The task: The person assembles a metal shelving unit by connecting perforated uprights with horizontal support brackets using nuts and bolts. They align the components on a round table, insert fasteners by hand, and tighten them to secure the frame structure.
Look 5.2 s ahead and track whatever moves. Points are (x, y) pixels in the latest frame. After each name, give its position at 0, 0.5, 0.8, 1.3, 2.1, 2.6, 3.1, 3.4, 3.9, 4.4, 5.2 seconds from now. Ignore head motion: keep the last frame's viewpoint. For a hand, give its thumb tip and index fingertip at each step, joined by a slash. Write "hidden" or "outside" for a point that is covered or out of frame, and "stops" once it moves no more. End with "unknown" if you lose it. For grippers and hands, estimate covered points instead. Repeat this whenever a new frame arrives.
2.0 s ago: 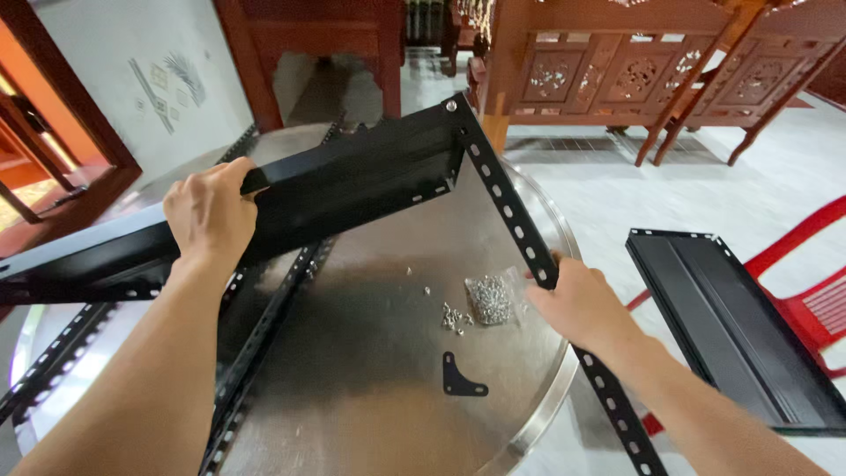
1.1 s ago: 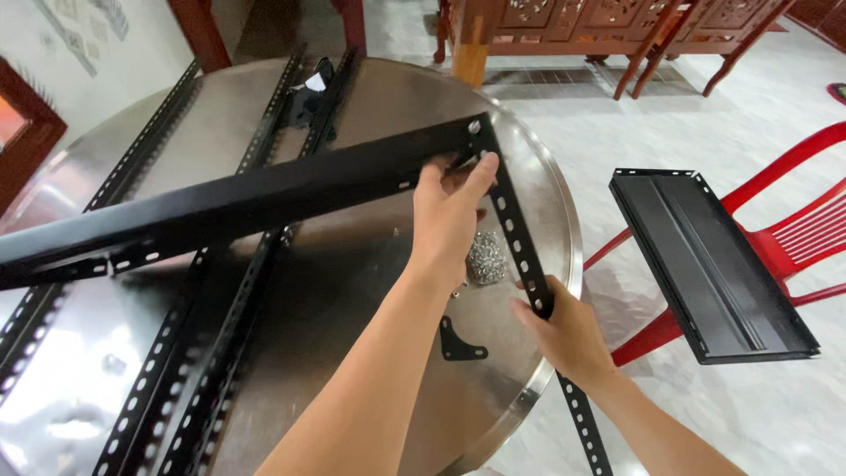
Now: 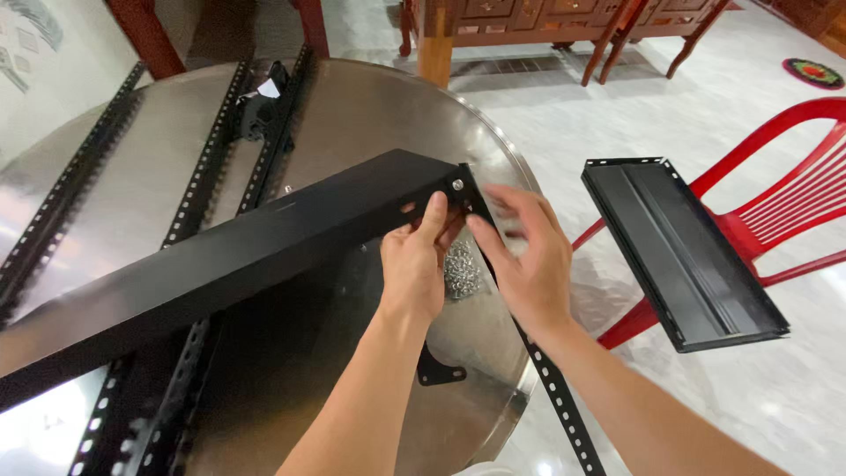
black metal shelf panel with bolted perforated upright: (364, 205) (366, 195) (368, 203) (371, 200) (516, 188) (526, 231) (498, 206) (470, 210) (422, 214) (411, 253) (445, 227)
left hand: (438, 196)/(447, 193) (450, 200)/(458, 193) (450, 197)/(460, 190) (460, 187)/(471, 176) (559, 173)/(551, 164) (470, 231)/(490, 216) (478, 211)/(492, 213) (452, 217)/(465, 215) (401, 207)/(421, 210) (596, 399)/(531, 432) (574, 466)/(569, 472)
right hand: (474, 224)/(491, 188) (464, 191)/(485, 185) (468, 186)/(486, 182) (476, 159)/(503, 171) (620, 350)/(641, 295) (668, 457)/(646, 416) (621, 381)/(593, 370) (574, 247)/(544, 246) (436, 168)/(439, 191) (414, 196)/(431, 219) (431, 140)/(429, 174)

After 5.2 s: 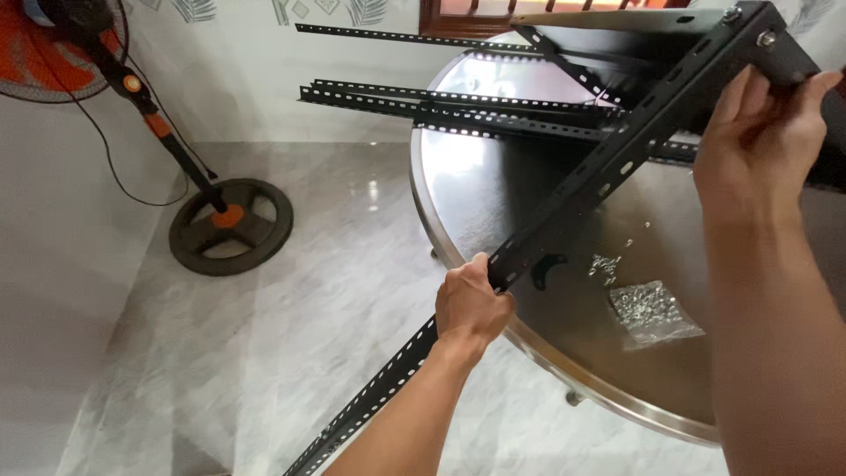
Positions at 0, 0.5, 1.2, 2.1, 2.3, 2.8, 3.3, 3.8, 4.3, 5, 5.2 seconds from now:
black metal shelf panel with bolted perforated upright: (720, 53) (768, 55) (807, 60) (799, 18) (813, 1) outside outside outside outside outside outside
left hand: (498, 289)/(493, 286) (529, 277)/(518, 270) (591, 260)/(568, 227) (656, 159)/(664, 118) (666, 149)/(675, 110) (656, 178)/(640, 176) outside outside outside (832, 109)/(809, 95) outside/(823, 111)
right hand: (832, 69)/(781, 73) outside/(828, 63) outside outside outside outside outside outside outside outside outside

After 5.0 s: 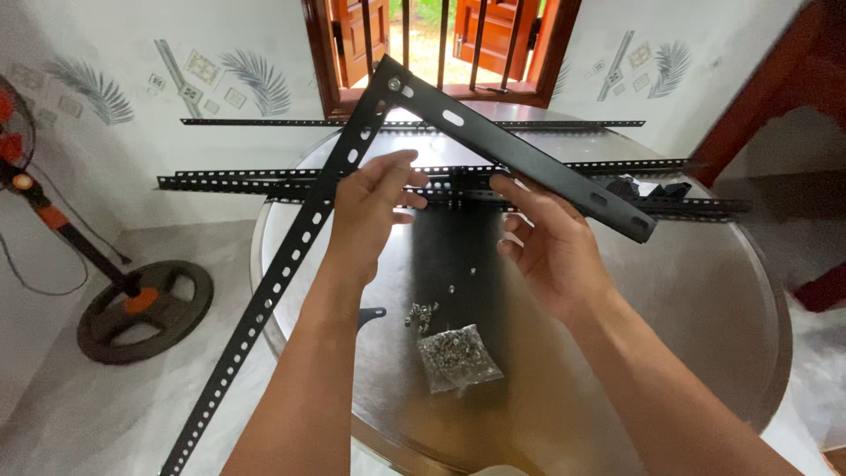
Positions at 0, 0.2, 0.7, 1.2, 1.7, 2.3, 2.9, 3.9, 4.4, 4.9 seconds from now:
black metal shelf panel with bolted perforated upright: (430, 106) (436, 109) (439, 104) (439, 104) (420, 91) (411, 95) (414, 80) (395, 92) (396, 98) (385, 88)
black L-shaped corner bracket: (369, 315) (369, 315) (369, 315) (369, 315) (369, 315) (369, 315) (376, 308) (358, 383) (459, 268) (423, 117)
left hand: (405, 165)/(418, 155) (415, 169)/(430, 167) (380, 175)/(357, 152) (382, 161)/(364, 155) (356, 160)/(340, 156) (340, 164)/(325, 153) (346, 169)/(330, 158) (343, 173)/(330, 141) (366, 149)/(360, 120) (350, 108)/(370, 114)
right hand: (535, 191)/(517, 179) (541, 172)/(514, 172) (546, 171)/(514, 175) (518, 178)/(496, 175) (500, 231)/(487, 222) (365, 329)/(376, 281) (370, 310)/(380, 291) (338, 441)/(365, 371) (442, 271)/(443, 274) (408, 125)/(398, 146)

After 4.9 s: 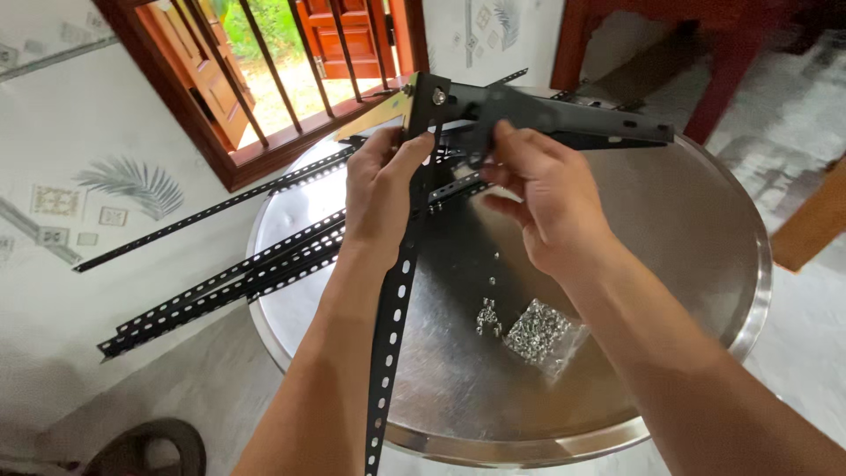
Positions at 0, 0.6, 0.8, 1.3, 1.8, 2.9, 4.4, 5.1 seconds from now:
black metal shelf panel with bolted perforated upright: (449, 103) (436, 110) (432, 111) (428, 113) (423, 111) (424, 109) (446, 102) (438, 114)
black L-shaped corner bracket: (492, 116) (448, 127) (443, 124) (442, 123) (427, 126) (428, 127) (442, 121) (434, 140)
left hand: (423, 138)/(429, 138) (419, 136)/(431, 138) (415, 137)/(430, 136) (413, 139)/(424, 129) (405, 139)/(423, 132) (418, 144)/(425, 133) (440, 142)/(374, 79) (441, 146)/(422, 87)
right hand: (505, 126)/(496, 152) (460, 128)/(455, 159) (460, 125)/(457, 155) (463, 121)/(460, 155) (445, 128)/(454, 162) (450, 125)/(452, 157) (468, 129)/(469, 153) (447, 105)/(462, 96)

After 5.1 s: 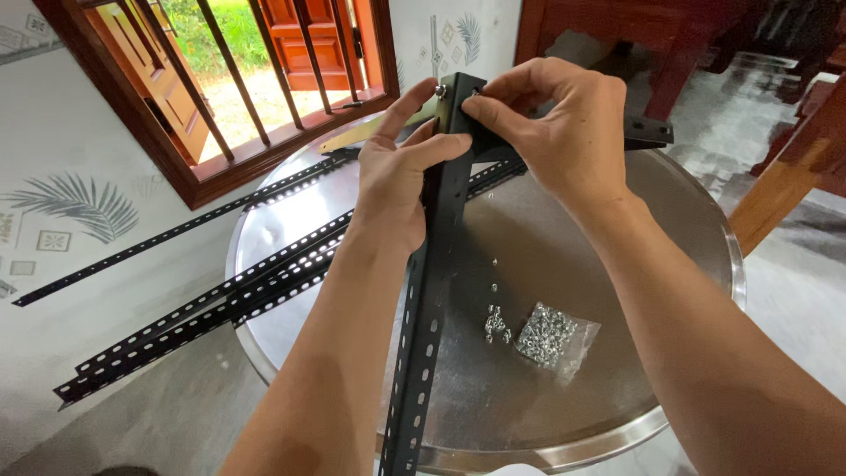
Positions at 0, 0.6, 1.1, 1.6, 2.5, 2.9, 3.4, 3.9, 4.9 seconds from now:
black L-shaped corner bracket: (481, 136) (477, 137) (477, 137) (479, 133) (479, 139) (484, 140) (485, 142) (479, 154) (485, 159)
left hand: (465, 146)/(438, 84) (458, 142)/(432, 78) (453, 141)/(422, 82) (456, 138)/(424, 69) (458, 142)/(429, 72) (465, 142)/(441, 72) (466, 138)/(440, 80) (470, 144)/(430, 66) (465, 147)/(449, 66)
right hand: (473, 102)/(488, 92) (476, 96)/(486, 93) (486, 109)/(507, 90) (492, 95)/(508, 86) (476, 97)/(489, 92) (483, 95)/(495, 90) (482, 99)/(497, 94) (492, 98)/(499, 95) (479, 100)/(485, 86)

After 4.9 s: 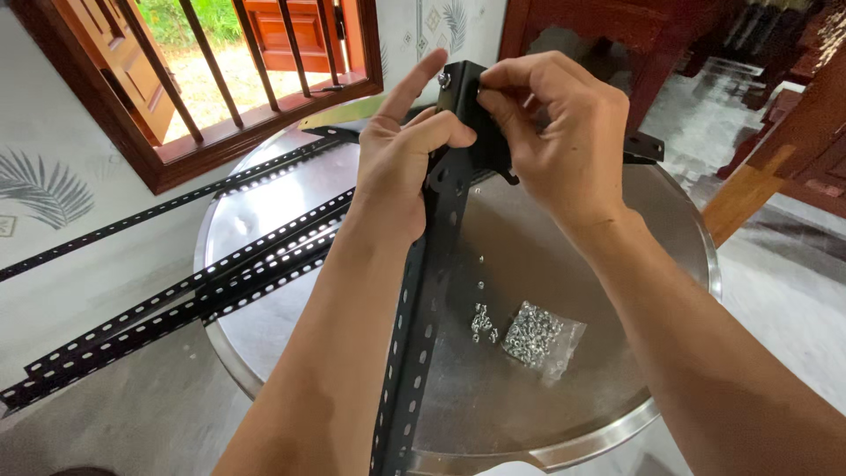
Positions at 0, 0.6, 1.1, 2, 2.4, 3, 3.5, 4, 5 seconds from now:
right hand: (479, 88)/(486, 74) (493, 92)/(492, 72) (486, 81)/(504, 63) (487, 89)/(502, 82) (486, 86)/(500, 77) (478, 86)/(508, 57) (494, 90)/(499, 41) (483, 78)/(490, 73) (516, 143)/(508, 157)

